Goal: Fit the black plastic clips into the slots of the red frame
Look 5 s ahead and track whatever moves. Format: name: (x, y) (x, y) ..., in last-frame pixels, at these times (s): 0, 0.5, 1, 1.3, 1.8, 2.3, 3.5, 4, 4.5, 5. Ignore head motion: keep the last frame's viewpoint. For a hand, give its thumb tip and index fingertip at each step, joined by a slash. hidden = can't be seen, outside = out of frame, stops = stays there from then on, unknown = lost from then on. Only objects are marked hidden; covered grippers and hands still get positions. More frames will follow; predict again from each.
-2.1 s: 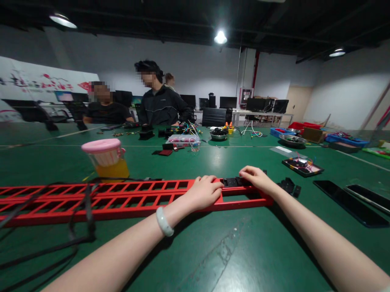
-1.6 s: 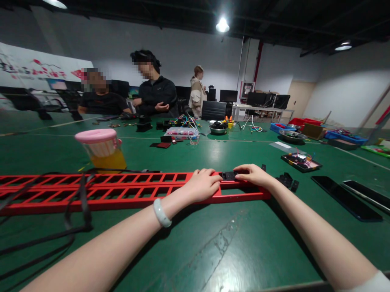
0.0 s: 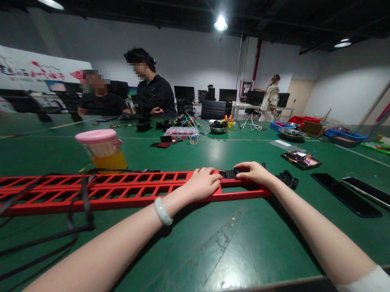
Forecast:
black plastic clip: (264, 165) (264, 165) (264, 165) (264, 165) (264, 165) (264, 167) (244, 170) (242, 173) stops
right hand: (238, 177)/(233, 169) (237, 177)/(233, 169) (237, 178)/(233, 171) (237, 178)/(233, 170) (238, 177)/(234, 168) (267, 167)/(264, 162) (247, 172)/(240, 165) (244, 176)/(237, 169) stops

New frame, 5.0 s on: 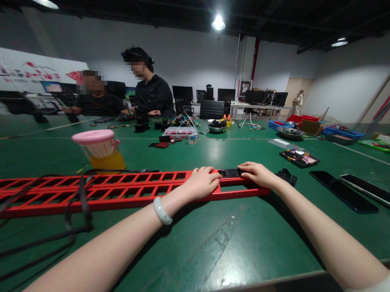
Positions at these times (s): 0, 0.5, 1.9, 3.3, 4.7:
right hand: (242, 176)/(235, 169) (242, 176)/(236, 170) (242, 176)/(236, 169) (246, 166)/(240, 166) (282, 182)/(265, 176)

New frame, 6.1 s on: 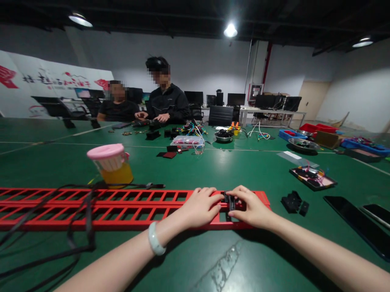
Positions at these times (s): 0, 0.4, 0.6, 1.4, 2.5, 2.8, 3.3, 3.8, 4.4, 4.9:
black plastic clip: (230, 204) (231, 205) (236, 211) (241, 212) (228, 215) (228, 215) (227, 216) (227, 216) (226, 217) (223, 218)
right hand: (231, 215)/(226, 195) (233, 214)/(228, 195) (235, 221)/(230, 204) (239, 216)/(240, 208) (230, 225)/(225, 210) (230, 224)/(226, 211) (231, 224)/(225, 211) (231, 224)/(225, 214) (227, 241)/(223, 216) (222, 264)/(221, 215)

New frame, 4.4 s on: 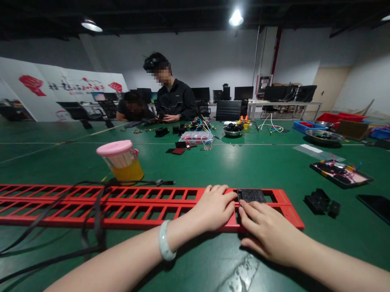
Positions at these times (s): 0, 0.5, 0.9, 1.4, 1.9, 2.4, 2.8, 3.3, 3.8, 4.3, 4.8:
black plastic clip: hidden hidden hidden hidden hidden hidden hidden (300, 185) (254, 208) (255, 212) (254, 213)
right hand: (243, 243)/(236, 214) (239, 269)/(235, 214) (239, 270)/(235, 217) (243, 270)/(239, 213) (242, 255)/(240, 209) (246, 239)/(240, 209) (321, 213)/(295, 186) (299, 193)/(293, 181) (257, 220)/(252, 198) (256, 225)/(248, 204) (256, 225)/(248, 204)

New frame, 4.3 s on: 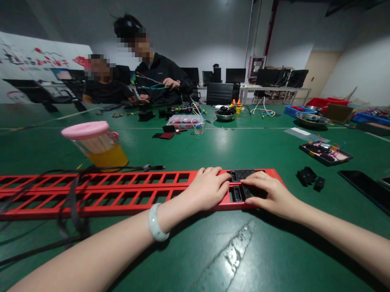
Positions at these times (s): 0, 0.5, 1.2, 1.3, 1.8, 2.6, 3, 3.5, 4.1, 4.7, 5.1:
black plastic clip: hidden hidden hidden hidden hidden hidden hidden hidden hidden (293, 162) (263, 186)
right hand: (248, 204)/(241, 185) (248, 204)/(240, 185) (247, 203)/(239, 187) (248, 203)/(238, 187) (246, 203)/(241, 184) (247, 202)/(239, 191) (249, 205)/(239, 193) (255, 209)/(241, 193) (299, 178)/(283, 170) (290, 168)/(290, 161) (262, 195)/(254, 175)

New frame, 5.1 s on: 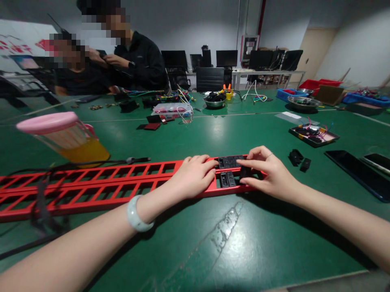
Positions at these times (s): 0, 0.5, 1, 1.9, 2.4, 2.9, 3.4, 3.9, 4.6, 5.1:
black plastic clip: (246, 173) (238, 178) stops
right hand: (245, 182)/(237, 162) (240, 187)/(231, 170) (240, 188)/(231, 172) (240, 189)/(233, 178) stops

